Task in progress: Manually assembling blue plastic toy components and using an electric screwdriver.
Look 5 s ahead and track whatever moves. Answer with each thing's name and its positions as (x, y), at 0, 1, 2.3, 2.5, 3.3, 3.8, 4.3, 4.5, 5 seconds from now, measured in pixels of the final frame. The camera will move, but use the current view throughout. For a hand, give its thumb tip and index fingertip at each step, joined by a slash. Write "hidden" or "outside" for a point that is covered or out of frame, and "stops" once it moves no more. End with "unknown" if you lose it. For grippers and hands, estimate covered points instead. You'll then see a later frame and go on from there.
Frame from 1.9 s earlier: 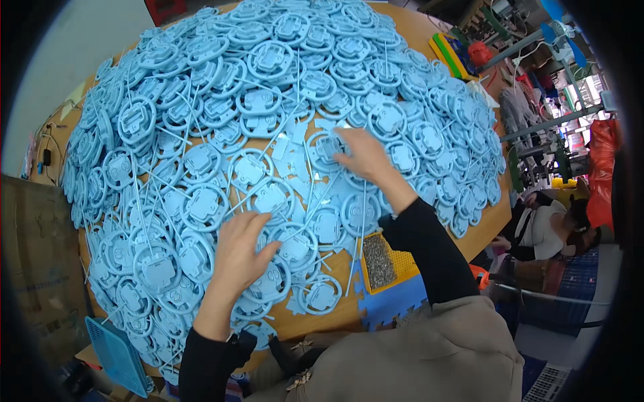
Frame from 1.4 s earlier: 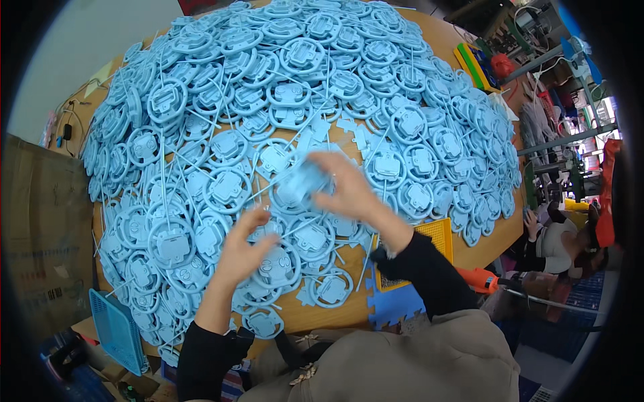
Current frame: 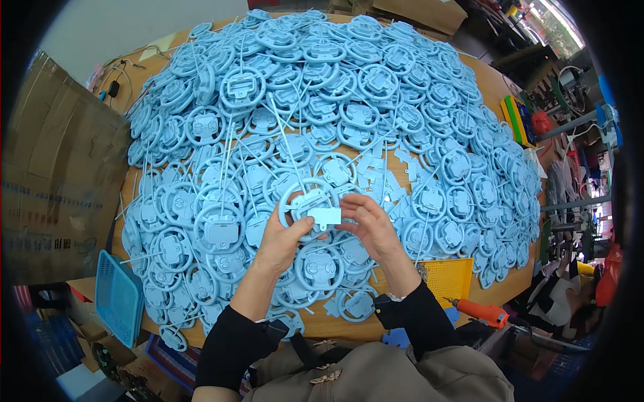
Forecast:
light blue toy steering wheel: hidden hidden (357, 150) (391, 163) (320, 200) (334, 211) (281, 212) (182, 221) (217, 230)
light blue toy steering wheel: hidden hidden hidden hidden (363, 174) (363, 174) (363, 174) (358, 171) (339, 220)
small blue plastic cover: hidden hidden hidden hidden (396, 169) (345, 215) (287, 216) (183, 223) hidden
left hand: (312, 219)/(306, 194) (309, 218)/(299, 199) (292, 209)/(286, 176) (358, 187)/(344, 173) (319, 190)/(318, 191) (339, 215)/(333, 196) (285, 233)/(262, 195) (171, 230)/(146, 195) (319, 236)/(319, 212)
right hand: (349, 213)/(343, 195) (326, 217)/(324, 204) (357, 164)/(363, 140) (387, 177)/(390, 164) (400, 178)/(396, 165) (354, 227)/(356, 193) (331, 215)/(339, 181) (355, 177)/(364, 149) (371, 197)/(376, 179)

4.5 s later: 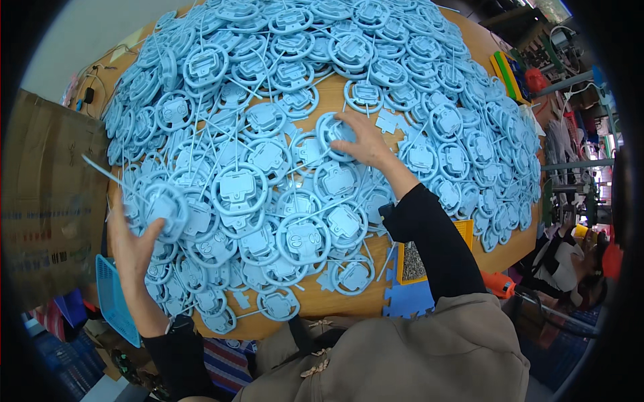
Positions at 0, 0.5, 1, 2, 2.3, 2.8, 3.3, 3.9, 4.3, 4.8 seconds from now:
light blue toy steering wheel: (161, 211) (193, 214) stops
light blue toy steering wheel: (338, 136) (318, 189) (288, 186) (317, 190) (249, 166) (272, 114) stops
light blue toy steering wheel: hidden (338, 133) (338, 133) (338, 133) (335, 131) (318, 164) (278, 179) (303, 178) (295, 175) (216, 152)
small blue plastic cover: hidden hidden (373, 150) (317, 201) (257, 173) hidden hidden hidden hidden hidden
small blue plastic cover: hidden hidden hidden hidden hidden (382, 119) (381, 125) (309, 177) (299, 184) (217, 154)
left hand: (150, 221)/(122, 191) (298, 208)/(297, 182) (270, 197)/(275, 180) (311, 204)/(299, 180) (245, 176)/(236, 160) (317, 178)/(309, 162) (273, 182)/(270, 171) (296, 177)/(300, 169) (297, 180)/(289, 165) (210, 157)/(187, 136)
right hand: (336, 142)/(342, 112) (353, 162)/(358, 142) (374, 157)/(378, 149) (330, 193)/(329, 179) (326, 155)/(333, 124) (346, 178)/(335, 156) (385, 138)/(385, 127) (321, 200)/(310, 177) (314, 176)/(312, 169) (367, 120)/(377, 109)

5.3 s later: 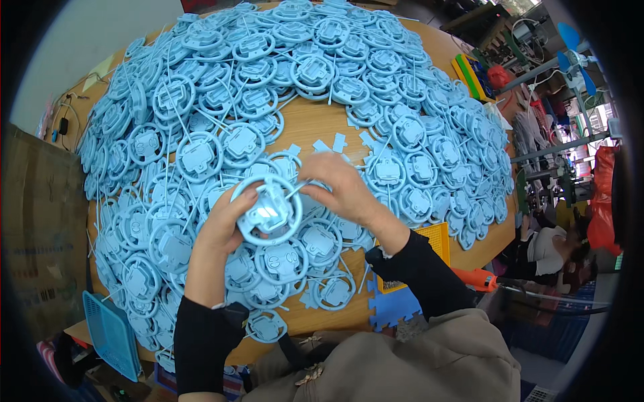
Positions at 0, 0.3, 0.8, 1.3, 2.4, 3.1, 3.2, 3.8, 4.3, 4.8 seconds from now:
light blue toy steering wheel: (267, 209) (232, 212) (262, 208) (267, 179) (230, 181) (197, 187) stops
light blue toy steering wheel: (313, 72) (313, 72) (313, 72) (313, 72) (313, 72) (269, 202) (272, 210) (282, 190) (286, 194) (188, 210)
small blue plastic cover: hidden hidden (319, 152) (326, 157) (234, 186) hidden hidden hidden hidden hidden
small blue plastic cover: hidden hidden hidden hidden hidden (315, 145) (323, 146) (291, 201) (291, 201) (194, 212)
left hand: (250, 191)/(269, 182) (223, 226)/(231, 203) (248, 210)/(254, 191) (258, 180)/(256, 163) (240, 192)/(221, 178) (272, 202)/(263, 181) (270, 207)/(269, 188) (276, 187)/(273, 175) (290, 198)/(279, 182) (193, 218)/(179, 197)
right hand: (309, 184)/(304, 167) (329, 161)/(337, 152) (321, 156)/(326, 150) (327, 162)/(334, 155) (264, 148)/(269, 127) (290, 215)/(286, 177) (321, 167)/(321, 146) (307, 193)/(298, 185) (305, 188)/(300, 184) (352, 104)/(356, 78)

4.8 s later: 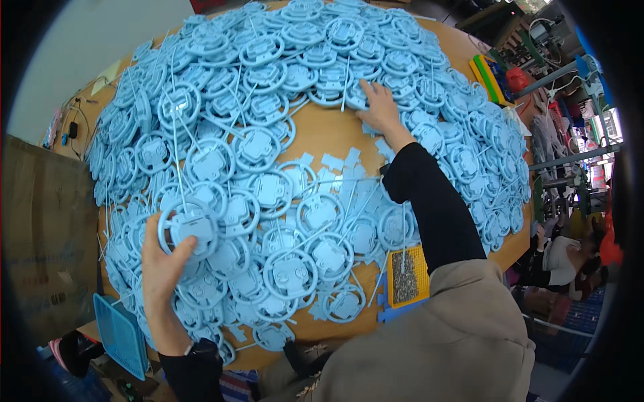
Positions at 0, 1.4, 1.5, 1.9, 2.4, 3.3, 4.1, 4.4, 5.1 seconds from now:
light blue toy steering wheel: (188, 231) (176, 257) (176, 257) (176, 257) (176, 257) hidden hidden hidden hidden
light blue toy steering wheel: (360, 95) (305, 287) (304, 289) (303, 336) (285, 378) (286, 294) hidden hidden hidden
left hand: (193, 239)/(179, 217) (327, 279)/(305, 245) (326, 281)/(305, 247) (315, 330)/(305, 300) (291, 362)/(292, 334) (278, 317)/(232, 291) (219, 317)/(184, 324) (236, 331)/(208, 335) (243, 341)/(227, 345)
right hand: (356, 111)/(359, 83) (333, 278)/(328, 263) (333, 282)/(328, 265) (328, 314)/(331, 304) (304, 355)/(302, 327) (315, 285)/(310, 262) (295, 326)/(270, 309) (330, 335)/(309, 321) (410, 325)/(412, 317)

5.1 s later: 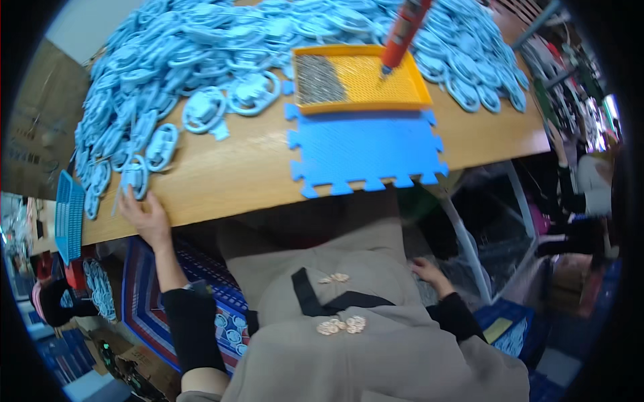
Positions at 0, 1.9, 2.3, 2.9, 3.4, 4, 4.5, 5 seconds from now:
light blue toy steering wheel: hidden hidden hidden hidden hidden hidden (305, 2) (318, 153)
orange electric screwdriver: (404, 30) (404, 30) (404, 30) (404, 30) (404, 30) (431, 16) (430, 8) (408, 0)
left hand: (149, 192)/(130, 185) (237, 227)/(237, 219) (363, 206)/(365, 201) (409, 175)/(414, 168) (330, 244)/(334, 229) (350, 40)/(361, 19) (285, 22)/outside (343, 185)/(335, 140)
right hand: (409, 267)/(413, 260) (409, 281)/(407, 278) (389, 271)/(385, 276) (386, 251)/(380, 246) (470, 126)/(463, 94) (413, 59)/(399, 29) (407, 25)/(408, 17) (386, 7)/(385, 7)

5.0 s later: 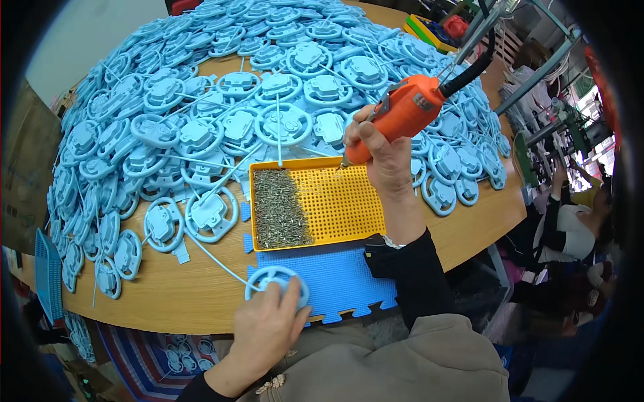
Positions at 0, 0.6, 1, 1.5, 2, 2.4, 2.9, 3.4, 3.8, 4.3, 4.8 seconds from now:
light blue toy steering wheel: (277, 290) (299, 285) stops
orange electric screwdriver: (397, 116) (403, 119) (436, 134) (435, 165) (431, 159) (441, 169) (429, 180) (433, 165) (434, 168) (457, 180) (494, 212)
left hand: (302, 320)/(294, 281) (306, 312)/(299, 272) (311, 268)/(306, 235) (330, 212)/(325, 210) (322, 215)/(324, 211) (320, 216)/(316, 215) (323, 211)/(320, 210) (326, 213)/(322, 208) (321, 208)/(323, 205) (324, 218)/(322, 218) (325, 236)/(328, 231)
right hand: (365, 124)/(364, 113) (371, 122)/(373, 116) (417, 139)/(399, 124) (403, 169)/(391, 154) (376, 180)/(378, 162) (401, 196)/(379, 168) (389, 203)/(380, 166) (395, 192)/(382, 159) (394, 196)/(383, 161) (417, 212)/(396, 175) (429, 233)/(424, 189)

